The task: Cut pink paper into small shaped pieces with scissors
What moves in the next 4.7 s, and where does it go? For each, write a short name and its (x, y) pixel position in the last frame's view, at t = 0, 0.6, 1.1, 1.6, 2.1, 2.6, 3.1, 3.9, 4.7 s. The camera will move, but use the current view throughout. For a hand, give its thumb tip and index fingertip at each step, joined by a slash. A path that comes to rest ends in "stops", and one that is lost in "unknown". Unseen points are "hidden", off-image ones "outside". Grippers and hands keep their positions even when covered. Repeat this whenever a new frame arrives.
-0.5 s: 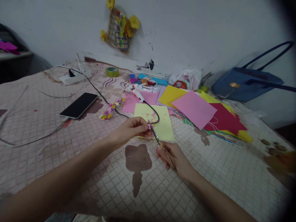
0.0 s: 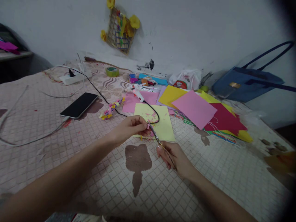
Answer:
gold-handled scissors: (160, 144) (160, 143) (160, 143) (159, 144) (166, 134) (166, 133) (166, 133) (169, 131) (171, 133)
small pink paper piece: (148, 126) (149, 125) (148, 124) (147, 124) (140, 121) stops
left hand: (149, 126)/(148, 128) (149, 127)/(148, 129) (148, 125)/(147, 127) (148, 124)/(145, 125) (140, 121)/(139, 122) (138, 122)/(140, 123) (153, 134)/(154, 135) (159, 138)/(158, 137) (159, 135)/(156, 142)
right hand: (157, 146)/(159, 158) (157, 146)/(160, 157) (157, 146)/(159, 157) (157, 146)/(159, 158) (165, 135)/(163, 147) (165, 134)/(162, 146) (165, 134)/(162, 145) (160, 139)/(159, 142) (162, 139)/(161, 143)

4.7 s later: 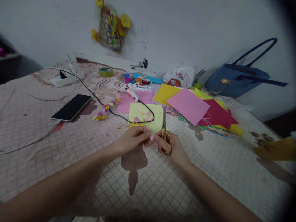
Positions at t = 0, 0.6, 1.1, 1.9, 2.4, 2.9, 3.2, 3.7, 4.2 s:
gold-handled scissors: (164, 131) (165, 129) (163, 130) (155, 140) (154, 140) (160, 133) (165, 130) (163, 131) (160, 132)
small pink paper piece: (152, 138) (152, 136) (151, 135) (144, 122) (144, 122) (147, 128) (151, 137) (153, 137) (151, 142)
left hand: (152, 133)/(151, 140) (152, 136)/(150, 139) (152, 133)/(150, 138) (144, 122)/(143, 126) (144, 123)/(143, 126) (146, 127)/(145, 130) (152, 135)/(151, 139) (152, 138)/(150, 140) (150, 140)/(150, 142)
right hand: (156, 137)/(155, 141) (158, 134)/(158, 142) (158, 134)/(156, 143) (150, 141)/(151, 153) (151, 142)/(152, 153) (155, 136)/(154, 144) (155, 137)/(155, 141) (155, 138)/(155, 143) (152, 142)/(154, 146)

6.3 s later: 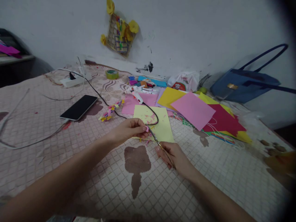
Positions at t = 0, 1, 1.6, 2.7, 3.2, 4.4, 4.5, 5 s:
gold-handled scissors: (159, 145) (159, 144) (159, 144) (167, 134) (166, 137) (159, 144) stops
small pink paper piece: (147, 129) (149, 128) (149, 127) (157, 145) (154, 136) (150, 128) stops
left hand: (148, 130)/(146, 131) (149, 127)/(147, 129) (150, 127)/(147, 129) (156, 141)/(160, 137) (155, 137)/(153, 140) (151, 129)/(149, 132) (151, 128)/(149, 132) (150, 127)/(149, 130)
right hand: (156, 147)/(159, 158) (156, 146)/(157, 158) (155, 147)/(158, 158) (161, 144)/(162, 150) (163, 139)/(160, 149) (156, 147)/(158, 157) stops

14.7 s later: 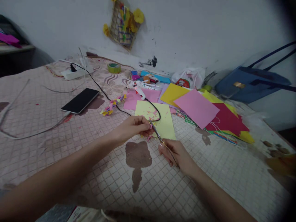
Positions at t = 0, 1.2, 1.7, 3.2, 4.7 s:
gold-handled scissors: (162, 141) (163, 142) (164, 138) (173, 132) (170, 131)
small pink paper piece: hidden hidden hidden (158, 131) (160, 140)
left hand: (153, 127)/(151, 129) (152, 126)/(149, 128) (146, 122)/(144, 124) (159, 132)/(159, 131) (161, 142)/(158, 145)
right hand: (159, 145)/(161, 156) (161, 144)/(162, 157) (162, 141)/(164, 153) (164, 135)/(163, 139) (162, 138)/(163, 143)

